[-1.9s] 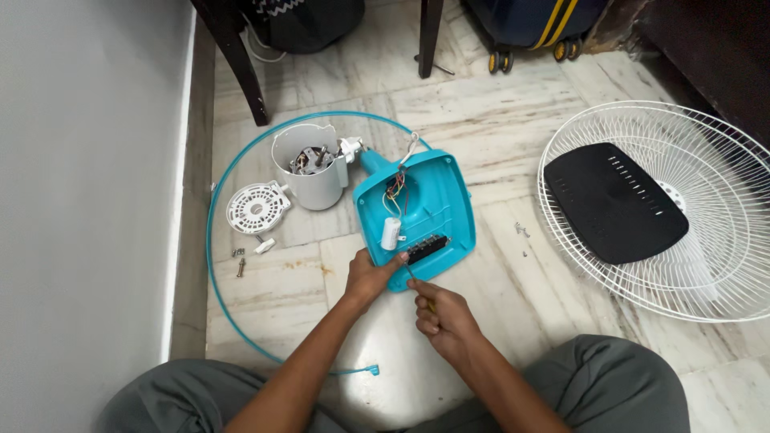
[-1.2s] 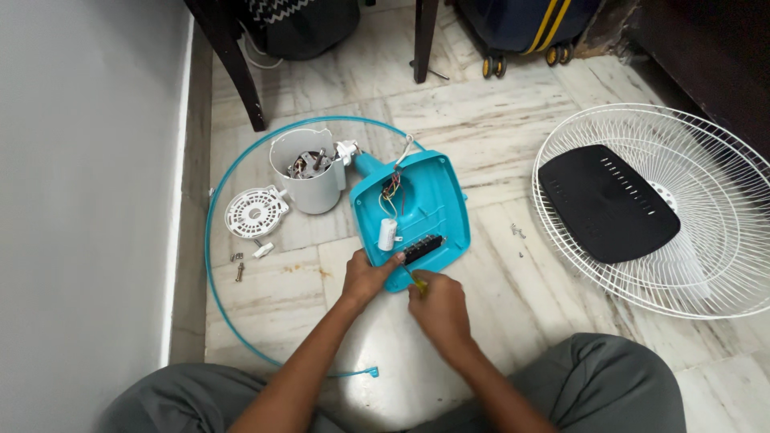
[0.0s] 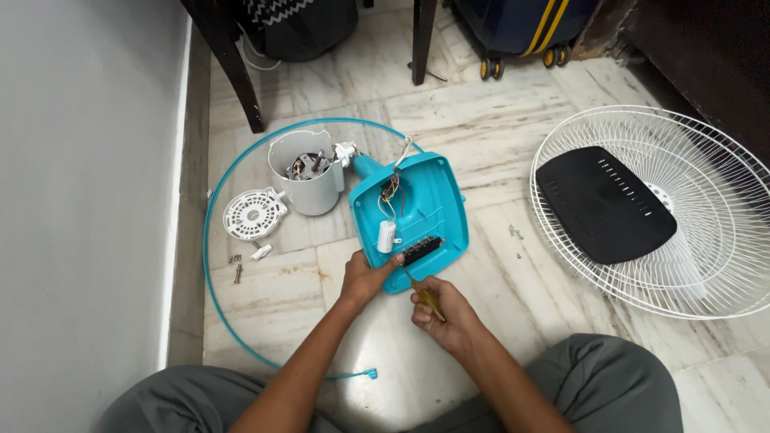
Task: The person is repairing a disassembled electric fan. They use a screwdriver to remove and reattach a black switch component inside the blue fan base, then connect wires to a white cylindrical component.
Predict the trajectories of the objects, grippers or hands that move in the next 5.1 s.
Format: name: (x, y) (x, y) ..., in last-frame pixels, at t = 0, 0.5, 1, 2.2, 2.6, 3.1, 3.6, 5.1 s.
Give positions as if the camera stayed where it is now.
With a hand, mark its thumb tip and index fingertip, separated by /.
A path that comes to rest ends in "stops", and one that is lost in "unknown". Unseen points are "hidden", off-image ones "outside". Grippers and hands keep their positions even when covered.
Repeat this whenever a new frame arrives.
yellow-handled screwdriver: (426, 297) (410, 277) (423, 296) (416, 284) (408, 275) (423, 296) (407, 273) (420, 290)
right hand: (419, 283)/(420, 287) (424, 295)/(415, 284) (417, 286)/(413, 281) (415, 293)/(413, 278) (422, 300)/(408, 277) (416, 280)/(407, 283) (427, 292)/(413, 273) (415, 288)/(410, 272)

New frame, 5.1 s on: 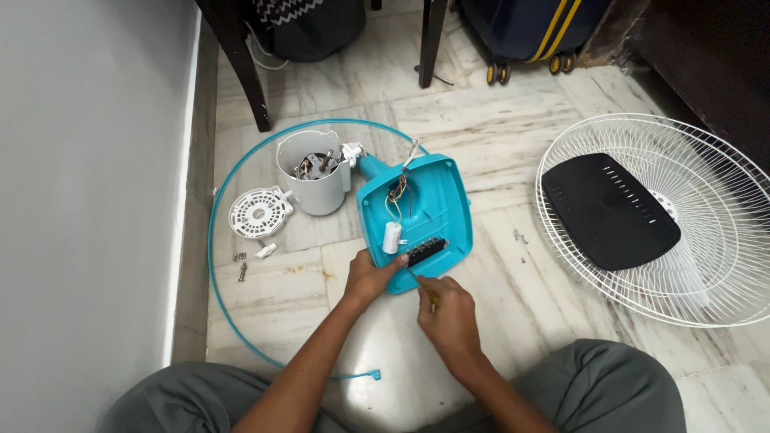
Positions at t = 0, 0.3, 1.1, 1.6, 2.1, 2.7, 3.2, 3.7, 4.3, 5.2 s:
yellow-handled screwdriver: (427, 292) (413, 275) (413, 275) (433, 297) (434, 286) (435, 273) (437, 276) (559, 273) (550, 274) (444, 270)
left hand: (406, 258)/(394, 263) (405, 258)/(395, 263) (405, 259)/(393, 264) (406, 258)/(393, 264) (406, 259)/(394, 264) (403, 256)/(395, 259) (400, 255)/(393, 260) (380, 253)/(369, 254) (381, 254)/(369, 255) (376, 250)/(367, 248)
right hand: (423, 290)/(418, 274) (427, 300)/(415, 280) (430, 296)/(414, 279) (435, 286)/(422, 283) (441, 297)/(424, 278) (410, 269)/(416, 271) (419, 273)/(421, 267) (546, 271)/(541, 282) (522, 271)/(538, 276) (442, 278)/(444, 276)

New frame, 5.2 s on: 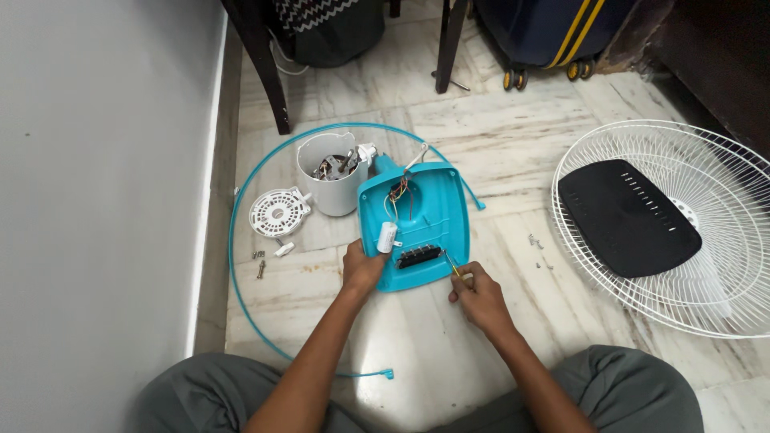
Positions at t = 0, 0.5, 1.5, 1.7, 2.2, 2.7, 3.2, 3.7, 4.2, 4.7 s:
yellow-handled screwdriver: (456, 271) (459, 267) (463, 268) (471, 281) (451, 256) (470, 280) (452, 257) (463, 272) (455, 258) (468, 268)
right hand: (454, 278)/(456, 276) (462, 271)/(455, 273) (455, 275)/(456, 265) (469, 269)/(460, 268) (464, 287)/(458, 264) (465, 270)/(462, 270) (471, 284)/(459, 265) (460, 271)/(455, 263) (464, 271)/(457, 254) (464, 272)/(464, 264)

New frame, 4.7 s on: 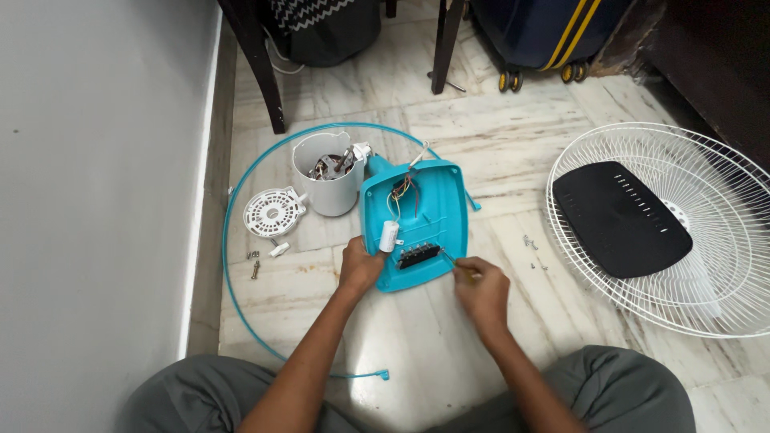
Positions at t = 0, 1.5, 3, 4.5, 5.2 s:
right hand: (460, 272)/(460, 265) (462, 268)/(457, 270) (468, 278)/(456, 250) (447, 256)/(452, 262) (451, 258)/(458, 258)

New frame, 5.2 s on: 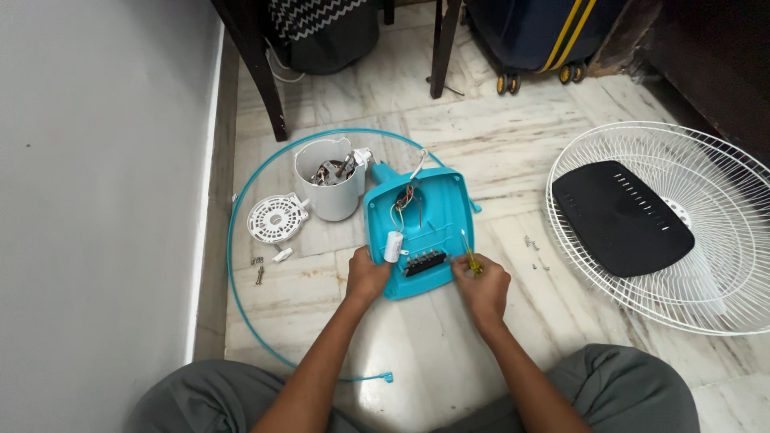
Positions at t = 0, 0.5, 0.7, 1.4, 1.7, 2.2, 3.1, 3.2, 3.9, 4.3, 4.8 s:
yellow-handled screwdriver: (472, 259) (556, 278) (557, 277) (483, 272) (435, 282) (431, 279) (436, 291) (440, 293) (484, 256) (481, 242) (505, 235)
black switch with white buttons: (423, 263) (423, 263) (423, 263) (423, 263) (421, 266) (421, 267) (428, 280) (431, 282) (459, 239) (455, 225) (444, 233)
left hand: (396, 252)/(387, 258) (398, 254)/(384, 257) (397, 254)/(385, 256) (397, 253)/(385, 257) (398, 254)/(386, 259) (396, 254)/(385, 262) (397, 257)/(386, 258) (395, 260)/(382, 257) (421, 262)/(413, 238) (441, 249)/(435, 216) (430, 245)/(437, 228)
right hand: (453, 262)/(461, 262) (538, 275)/(545, 281) (547, 276)/(548, 284) (467, 265)/(473, 258) (427, 284)/(432, 257) (434, 280)/(427, 261) (442, 294)/(434, 273) (447, 297)/(439, 275) (463, 248)/(453, 240) (461, 235)/(447, 230) (475, 230)/(472, 213)

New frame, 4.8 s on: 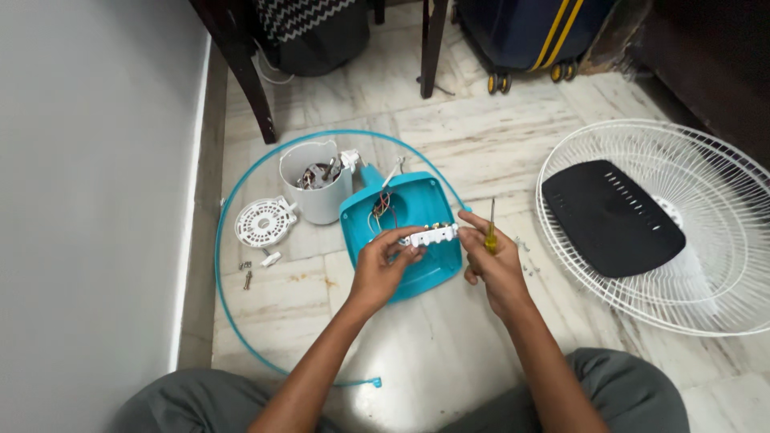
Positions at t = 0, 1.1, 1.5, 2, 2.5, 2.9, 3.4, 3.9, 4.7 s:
yellow-handled screwdriver: (491, 237) (475, 246) (484, 242) (497, 264) (492, 280) (503, 278) (443, 273) (421, 277) (529, 267)
black switch with white buttons: (430, 236) (429, 227) (431, 226) (469, 281) (463, 299) (462, 295) (465, 294) stops
left hand: (416, 248)/(423, 231) (416, 248)/(405, 205) (418, 246)/(405, 208) (428, 269)/(425, 257) (410, 265)/(411, 256) (407, 267)/(409, 258) (341, 232)/(329, 226) (380, 261)/(366, 234) (375, 254)/(336, 218)
right hand: (461, 232)/(459, 215) (450, 236)/(455, 207) (454, 246)/(457, 209) (479, 287)/(480, 275) (474, 293)/(477, 293) (479, 286)/(494, 291) (436, 276)/(438, 267) (406, 273)/(408, 257) (518, 263)/(521, 262)

